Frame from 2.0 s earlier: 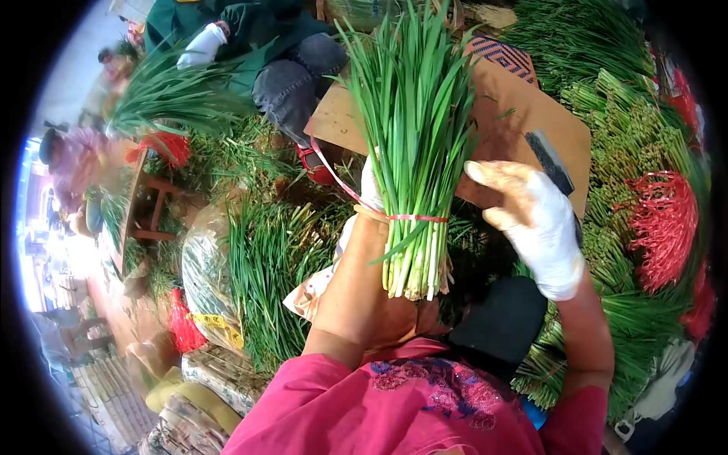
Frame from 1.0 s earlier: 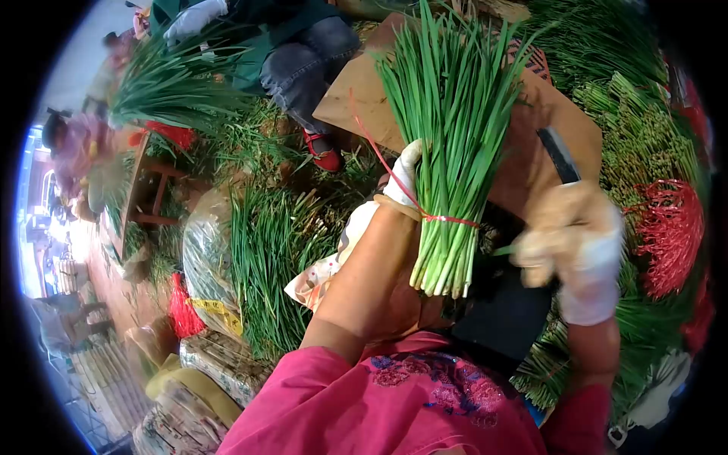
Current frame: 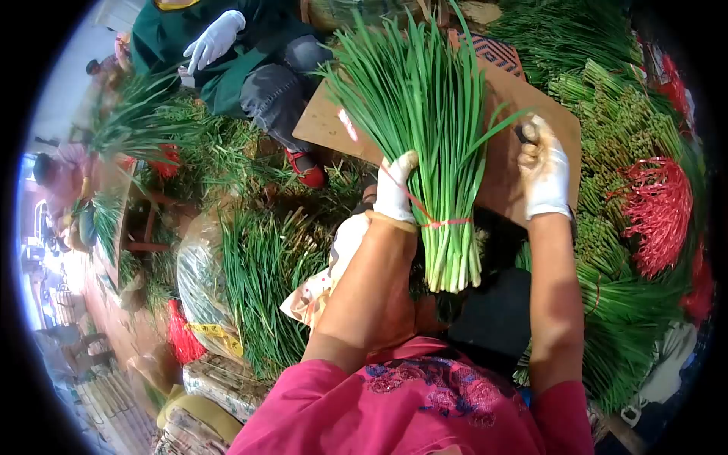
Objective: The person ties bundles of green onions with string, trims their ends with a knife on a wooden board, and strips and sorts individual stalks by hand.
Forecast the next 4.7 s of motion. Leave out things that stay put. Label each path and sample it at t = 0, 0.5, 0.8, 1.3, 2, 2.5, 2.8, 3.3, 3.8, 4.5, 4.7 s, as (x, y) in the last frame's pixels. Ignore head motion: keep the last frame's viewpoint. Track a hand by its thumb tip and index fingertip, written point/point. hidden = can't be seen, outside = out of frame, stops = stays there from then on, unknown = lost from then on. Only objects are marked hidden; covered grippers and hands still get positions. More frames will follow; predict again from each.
green onion bundle tied with red string: (438, 154) (451, 133) (461, 150) (430, 143) (430, 143) (434, 139) (428, 134) (411, 127) stops
cleaver with dark handle: (523, 134) (523, 134) (523, 134) (523, 134) (523, 134) (561, 167) (575, 165) (603, 160) (562, 173) (544, 163) (537, 157)
left hand: (412, 156)/(420, 145) (450, 143)/(423, 113) (392, 121)/(403, 116) (229, 167)/(230, 156) (241, 169)/(237, 163) (529, 191)/(550, 148) (525, 190)/(546, 146) (534, 174)/(526, 145) (534, 172)/(525, 148) stops
right hand: (541, 117)/(533, 121) (464, 174)/(478, 151) (514, 142)/(511, 141) (496, 53)/(504, 17) (582, 200)/(582, 180) (564, 215)/(575, 192) (578, 202)/(583, 181) (601, 208)/(608, 205) (558, 218)/(561, 204) (548, 191)/(543, 194) (540, 183)/(537, 186)

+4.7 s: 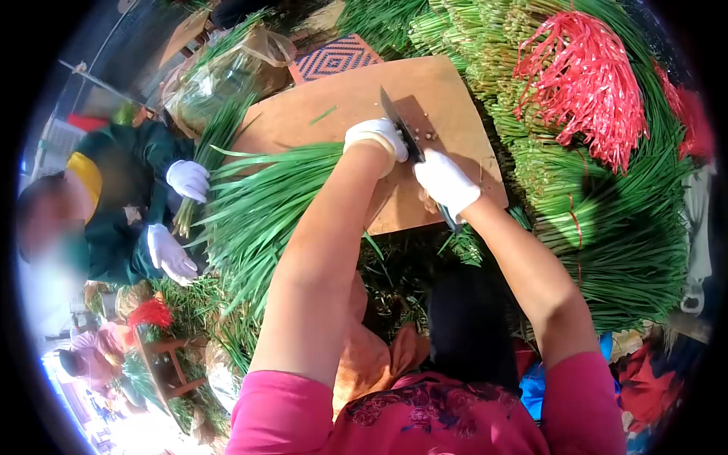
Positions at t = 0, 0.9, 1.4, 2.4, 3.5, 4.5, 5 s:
green onion bundle tied with red string: (296, 190) (281, 179) (186, 223) (691, 184) (645, 277) (642, 297) (642, 297)
cleaver with dark handle: (407, 139) (455, 128) stops
left hand: (403, 156)/(387, 139) (309, 156)/(285, 74) unknown
right hand: (416, 170)/(417, 173) (413, 216)/(417, 160) (500, 201)/(492, 186) unknown

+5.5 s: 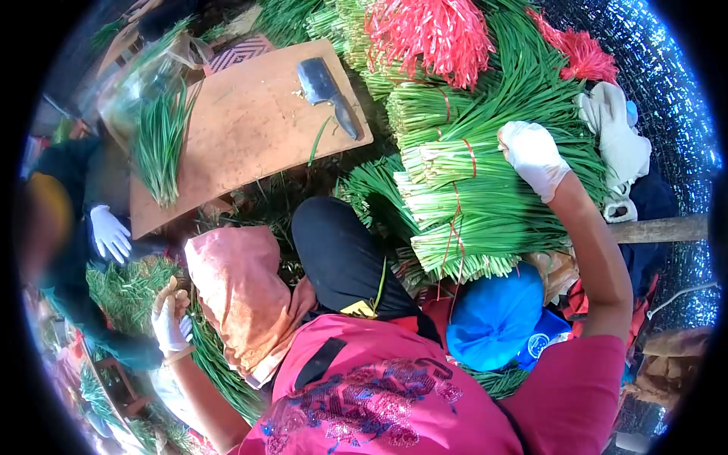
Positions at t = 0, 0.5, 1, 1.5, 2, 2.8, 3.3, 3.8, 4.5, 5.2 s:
green onion bundle tied with red string: (500, 154) (500, 154) (500, 154) (481, 149) (502, 142) (497, 147) stops
left hand: (169, 293)/(171, 281) (168, 302)/(168, 291) (177, 305)/(177, 294) (178, 312)/(179, 299) (181, 308)/(182, 296) (424, 199)/(419, 152) (418, 193)/(417, 153) (431, 153)/(427, 149) stops
right hand: (507, 148)/(507, 141) (501, 145)/(500, 146) (491, 152)/(497, 152) (449, 173)/(446, 160) (475, 139)/(480, 143) (422, 196)/(414, 188) (439, 148)/(437, 144) (444, 143)/(448, 137) (468, 167)/(469, 145) (441, 171)/(441, 161)

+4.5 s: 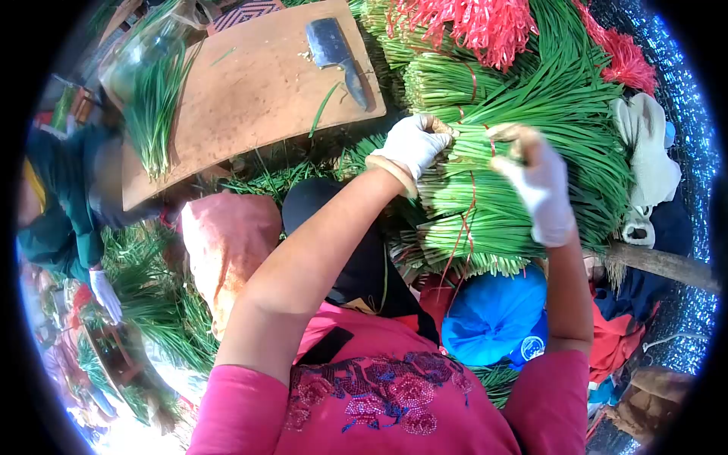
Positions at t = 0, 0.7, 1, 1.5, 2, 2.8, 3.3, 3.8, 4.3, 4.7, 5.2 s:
left hand: (451, 136)/(449, 135) (445, 137)/(446, 133) (446, 136)/(447, 133) (450, 135)/(450, 134) (159, 287)/(170, 282) (214, 379)/(212, 376) (202, 313)/(182, 302) (294, 335)/(298, 332) (199, 313)/(190, 307) (216, 392)/(217, 391) (211, 382)/(206, 382)
right hand: (496, 164)/(501, 139) (461, 160)/(462, 149) (492, 143)/(492, 133) (527, 134)/(525, 130) (244, 239)/(213, 211) (221, 242)/(208, 230) (228, 247)/(215, 240) (235, 336)/(223, 331) (268, 351)/(258, 347) (272, 328)/(262, 325) (267, 330)/(261, 330)

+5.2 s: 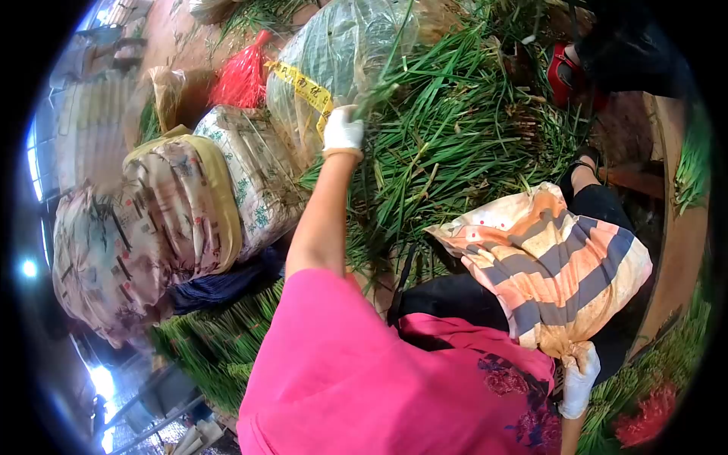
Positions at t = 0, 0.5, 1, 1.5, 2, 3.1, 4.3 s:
handful of loose green onion stalks: hidden hidden (345, 172) (606, 285) (618, 330) (632, 324) (628, 320)
left hand: (358, 117)/(352, 106) (426, 209)/(392, 178) (359, 174)/(356, 161) (623, 308)/(623, 262) (622, 345)/(623, 320) (635, 319)/(639, 305) (634, 330)/(641, 321)
right hand: (567, 358)/(569, 353) (568, 349)/(572, 345) (589, 363)/(596, 347) (595, 313)/(618, 288) (651, 354)/(661, 348) (643, 341)/(649, 329) (633, 329)/(634, 321)

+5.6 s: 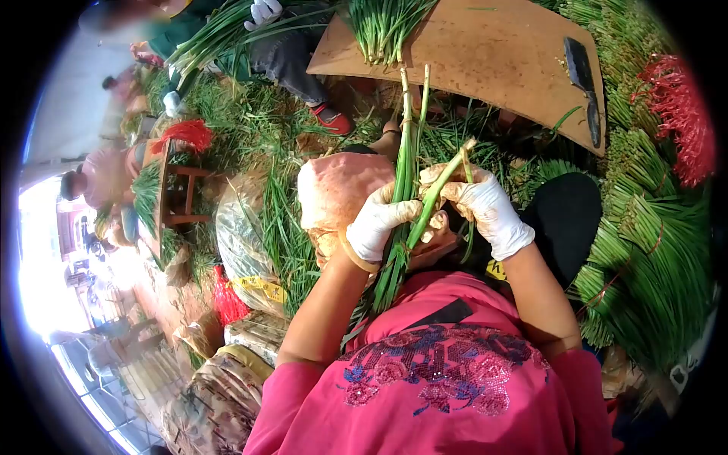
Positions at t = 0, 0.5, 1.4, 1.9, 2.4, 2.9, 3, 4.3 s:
handful of loose green onion stalks: (404, 205) (404, 210) (373, 201) (297, 188) (392, 180) (398, 200) (357, 194) (424, 178)
single green onion stalk: hidden hidden hidden hidden (429, 158) (519, 108) (540, 127) (448, 166)
left hand: (418, 207)/(431, 184) (424, 204)/(421, 189) (389, 191)/(387, 172) (303, 173)/(312, 159) (416, 175)/(407, 152) (416, 197)/(411, 176) (379, 175)/(374, 156) (452, 185)/(450, 164)
right hand: (440, 186)/(429, 169) (437, 190)/(436, 189) (429, 168)/(428, 169) (528, 94)/(500, 96) (497, 115)/(484, 121) (572, 41)/(551, 43) (577, 49)/(559, 50) (438, 136)/(439, 112)

